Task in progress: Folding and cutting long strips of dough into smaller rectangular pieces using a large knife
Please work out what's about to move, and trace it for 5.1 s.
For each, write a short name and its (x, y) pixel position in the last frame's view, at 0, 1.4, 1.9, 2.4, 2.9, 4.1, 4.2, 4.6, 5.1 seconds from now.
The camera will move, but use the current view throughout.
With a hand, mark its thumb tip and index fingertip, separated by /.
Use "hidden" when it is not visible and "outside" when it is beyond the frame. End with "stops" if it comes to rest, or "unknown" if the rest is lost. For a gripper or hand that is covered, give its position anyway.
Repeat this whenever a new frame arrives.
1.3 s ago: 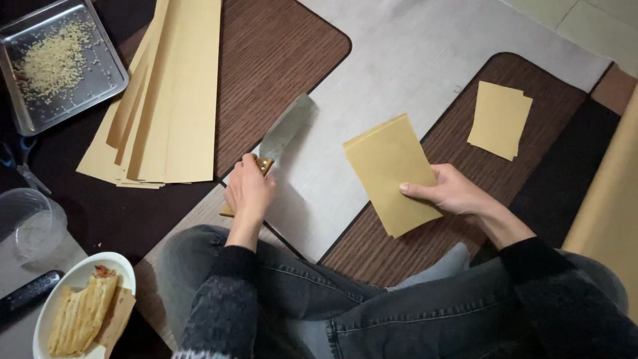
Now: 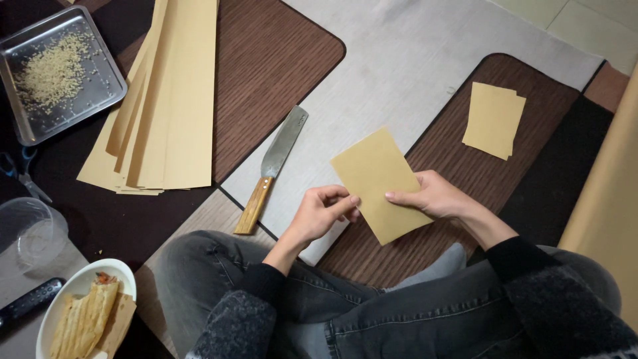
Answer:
small stack of yellow rectangular sheets: (383, 185) (501, 109) (476, 113) stops
long yellow strip: (191, 72) (191, 72) (191, 72) (191, 72) (204, 68) (243, 62) (253, 71) (278, 88) (328, 120)
left hand: (358, 199)/(359, 202) (332, 191)/(332, 187) (333, 186)/(334, 179) (265, 151)/(260, 139) (216, 177)/(214, 156) (294, 159)/(287, 161) (320, 162)/(314, 167) (366, 156)/(366, 158) (357, 171)/(358, 179)
right hand: (388, 198)/(393, 199) (509, 139)/(510, 139) (458, 133)/(464, 126) (395, 155)/(392, 150) (397, 160)/(396, 158) (368, 172)/(366, 154) (353, 186)/(355, 154) (372, 176)/(368, 142) (436, 145)/(438, 141)

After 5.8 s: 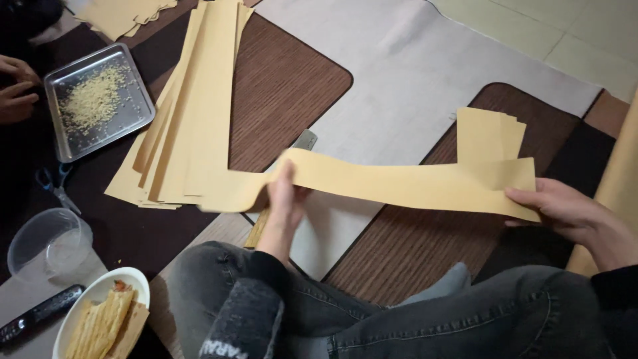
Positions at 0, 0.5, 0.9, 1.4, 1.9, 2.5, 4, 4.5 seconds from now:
long yellow strip: (354, 179) (283, 164) (342, 182) (347, 196) stops
left hand: (288, 165)/(295, 162) (198, 124)/(204, 117) (343, 178)/(353, 143) (374, 227)/(371, 194) (372, 221)/(374, 195) stops
right hand: (512, 194)/(502, 197) (469, 173)/(467, 181) (415, 192)/(421, 192) (422, 200)/(424, 202) (423, 198)/(422, 201) (419, 202)/(423, 205) stops

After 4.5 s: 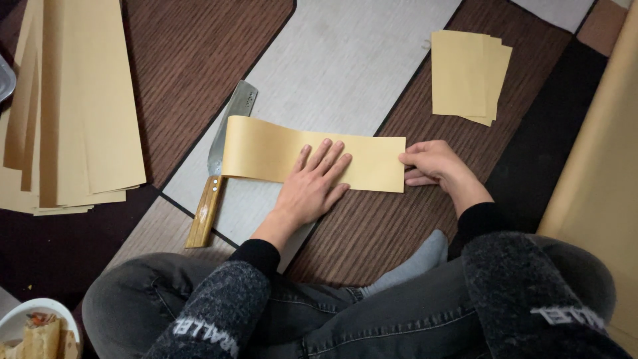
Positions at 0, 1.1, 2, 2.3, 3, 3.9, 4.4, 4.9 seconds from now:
large knife with wooden handle: (216, 163) (216, 163) (216, 163) (216, 163) (216, 163) (245, 159) stops
long yellow strip: (314, 159) (383, 158) (391, 157) (392, 155) (389, 153) (398, 151) stops
left hand: (348, 186)/(350, 155) (348, 178)/(344, 142) (308, 172)/(308, 139) (305, 165)/(309, 138) (305, 167)/(313, 139) (257, 164)/(241, 150) (308, 173)/(309, 157) (311, 180)/(320, 157)
right hand: (400, 156)/(404, 157) (471, 154)/(467, 159) (476, 153)/(474, 158) (478, 152)/(474, 156) (362, 135)/(357, 120) (323, 166)/(324, 142) (323, 159)/(318, 140) (323, 149)/(317, 128)

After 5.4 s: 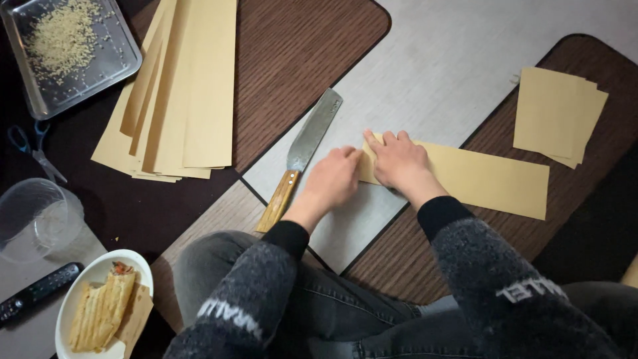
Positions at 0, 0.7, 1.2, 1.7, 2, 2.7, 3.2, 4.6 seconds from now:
long yellow strip: (455, 176) (456, 174) (454, 171) (464, 183) (457, 206) (474, 217) (452, 203) (468, 200)
left hand: (352, 170)/(359, 156) (354, 188)/(355, 184) (346, 199)/(350, 192) (345, 206)/(353, 183) (358, 195)/(350, 183) (383, 192)/(376, 177) (379, 169)/(372, 169) (354, 165)/(346, 161)
right hand: (381, 156)/(369, 135) (367, 162)/(370, 133) (390, 146)/(385, 123) (431, 176)/(444, 143) (420, 204)/(430, 165) (414, 204)/(427, 155) (427, 189)/(443, 180) (450, 187)/(460, 190)

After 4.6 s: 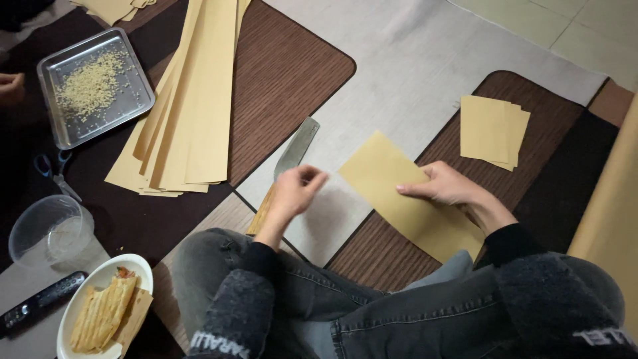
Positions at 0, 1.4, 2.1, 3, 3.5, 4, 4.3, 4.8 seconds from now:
large knife with wooden handle: (283, 173) (327, 156) (330, 158) (333, 157) (345, 160) (343, 160) (341, 159) (335, 161)
long yellow strip: (417, 202) (482, 170) (477, 171) (469, 171) (424, 189) (422, 190) (425, 187) (429, 184)
left hand: (326, 177)/(320, 178) (313, 180)/(300, 166) (313, 180)/(305, 165) (316, 181)/(306, 166) (328, 185)/(319, 170) (329, 185)/(319, 170) (326, 186)/(317, 168) (320, 187)/(311, 170)
right hand: (401, 192)/(410, 195) (489, 152)/(477, 155) (482, 158)/(470, 157) (477, 159)/(470, 160) (421, 177)/(427, 179) (416, 178)/(423, 180) (425, 176)/(431, 179) (430, 173)/(435, 174)

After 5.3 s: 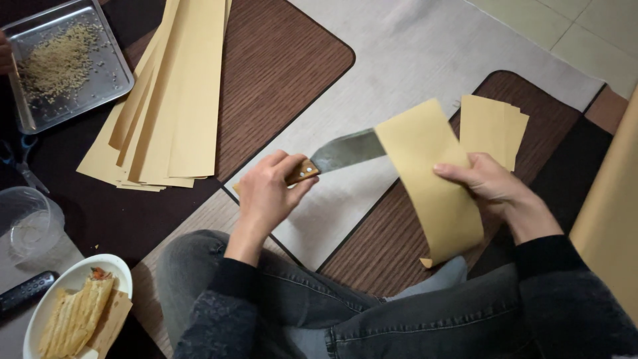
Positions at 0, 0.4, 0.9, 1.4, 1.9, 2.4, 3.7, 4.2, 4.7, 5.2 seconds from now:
large knife with wooden handle: (329, 157) (345, 161) (325, 156) (348, 166) (326, 158) (348, 165) (325, 158) (342, 166) (333, 162) (343, 166)
long yellow strip: (437, 182) (427, 188) (441, 181) (419, 198) (439, 183) (421, 196) (439, 184) (419, 201) (434, 190) (421, 201)
left hand: (312, 183)/(304, 162) (322, 187)/(316, 168) (308, 182)/(300, 162) (327, 191)/(321, 172) (309, 186)/(301, 165) (327, 190)/(322, 170) (306, 181)/(299, 163) (322, 191)/(316, 170) (313, 188)/(307, 167) (322, 191)/(317, 169)
right hand: (440, 172)/(444, 174) (428, 178)/(433, 178) (443, 171)/(446, 172) (415, 188)/(420, 188) (442, 172)/(445, 175) (419, 185)/(425, 187) (443, 172)/(444, 178) (414, 190)/(421, 192) (435, 179)/(440, 182) (419, 191)/(424, 193)

